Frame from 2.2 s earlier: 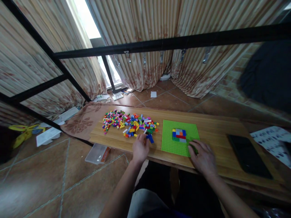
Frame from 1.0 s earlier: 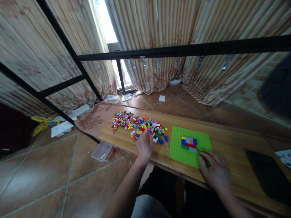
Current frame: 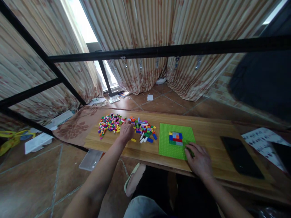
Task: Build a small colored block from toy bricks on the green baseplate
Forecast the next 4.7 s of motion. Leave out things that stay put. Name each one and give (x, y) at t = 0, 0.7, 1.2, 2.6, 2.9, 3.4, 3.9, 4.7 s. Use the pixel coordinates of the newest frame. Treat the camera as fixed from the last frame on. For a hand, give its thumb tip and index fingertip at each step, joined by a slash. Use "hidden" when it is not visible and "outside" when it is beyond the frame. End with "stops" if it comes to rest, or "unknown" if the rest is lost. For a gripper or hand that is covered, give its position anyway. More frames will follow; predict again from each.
left hand: (133, 129)/(135, 129) (163, 134)/(165, 131) (169, 133)/(170, 131) (133, 145)/(134, 142) (124, 139)/(123, 135) (126, 136)/(126, 134) (124, 129)/(125, 126) (166, 136)/(169, 130)

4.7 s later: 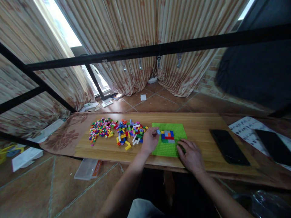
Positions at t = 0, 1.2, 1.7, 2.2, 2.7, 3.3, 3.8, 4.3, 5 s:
lavender brick: hidden hidden hidden (138, 131) (158, 131) (163, 131) stops
left hand: (158, 136)/(160, 129) (130, 132)/(133, 129) (134, 130)/(134, 129) (135, 132)/(136, 129) (159, 133)/(160, 130) (163, 133)/(165, 132) (163, 134)/(164, 132) (162, 134)/(164, 129) (132, 150)/(134, 146)

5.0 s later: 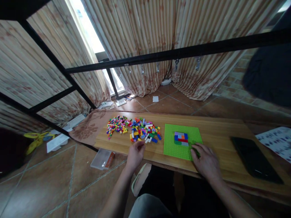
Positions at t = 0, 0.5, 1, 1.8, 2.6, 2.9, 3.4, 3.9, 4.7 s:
small red-orange brick: hidden hidden hidden (129, 143) (175, 135) (176, 136) (177, 136) (179, 138) (180, 139)
left hand: (144, 146)/(146, 143) (139, 147)/(138, 143) (141, 146)/(142, 143) (132, 143)/(131, 140) (175, 133)/(176, 138) (175, 134)/(176, 136) (175, 137)/(176, 134) (178, 139)/(180, 134) (180, 141)/(179, 133)

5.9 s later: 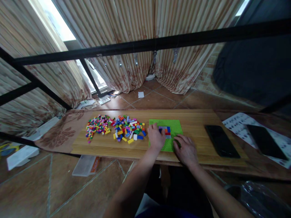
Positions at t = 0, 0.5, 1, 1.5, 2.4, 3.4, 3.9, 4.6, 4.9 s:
left hand: (162, 130)/(157, 124) (162, 131)/(157, 124) (162, 131)/(157, 125) (145, 138)/(145, 133) (109, 135)/(111, 135) stops
right hand: (174, 142)/(173, 139) (174, 142)/(174, 138) (174, 142)/(174, 139) (174, 143)/(174, 139) (160, 141)/(158, 138) (138, 126)/(138, 126) (134, 131)/(133, 131) (126, 124)/(123, 123) (126, 124)/(123, 124)

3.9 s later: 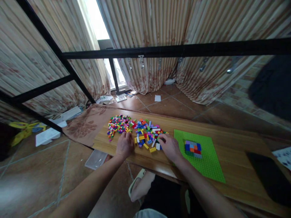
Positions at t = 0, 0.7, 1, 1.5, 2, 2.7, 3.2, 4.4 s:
right hand: (159, 139)/(157, 139) (149, 128)/(146, 127) (150, 129)/(146, 128) (146, 129)/(143, 129) (151, 130)/(147, 130) (138, 128)/(138, 129) (135, 128)/(135, 128) (199, 151)/(197, 147)

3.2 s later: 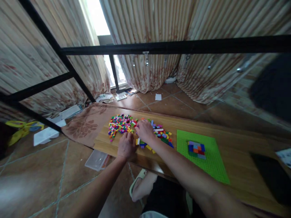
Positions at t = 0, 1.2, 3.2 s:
right hand: (138, 128)/(138, 128) (204, 153)/(202, 148) unknown

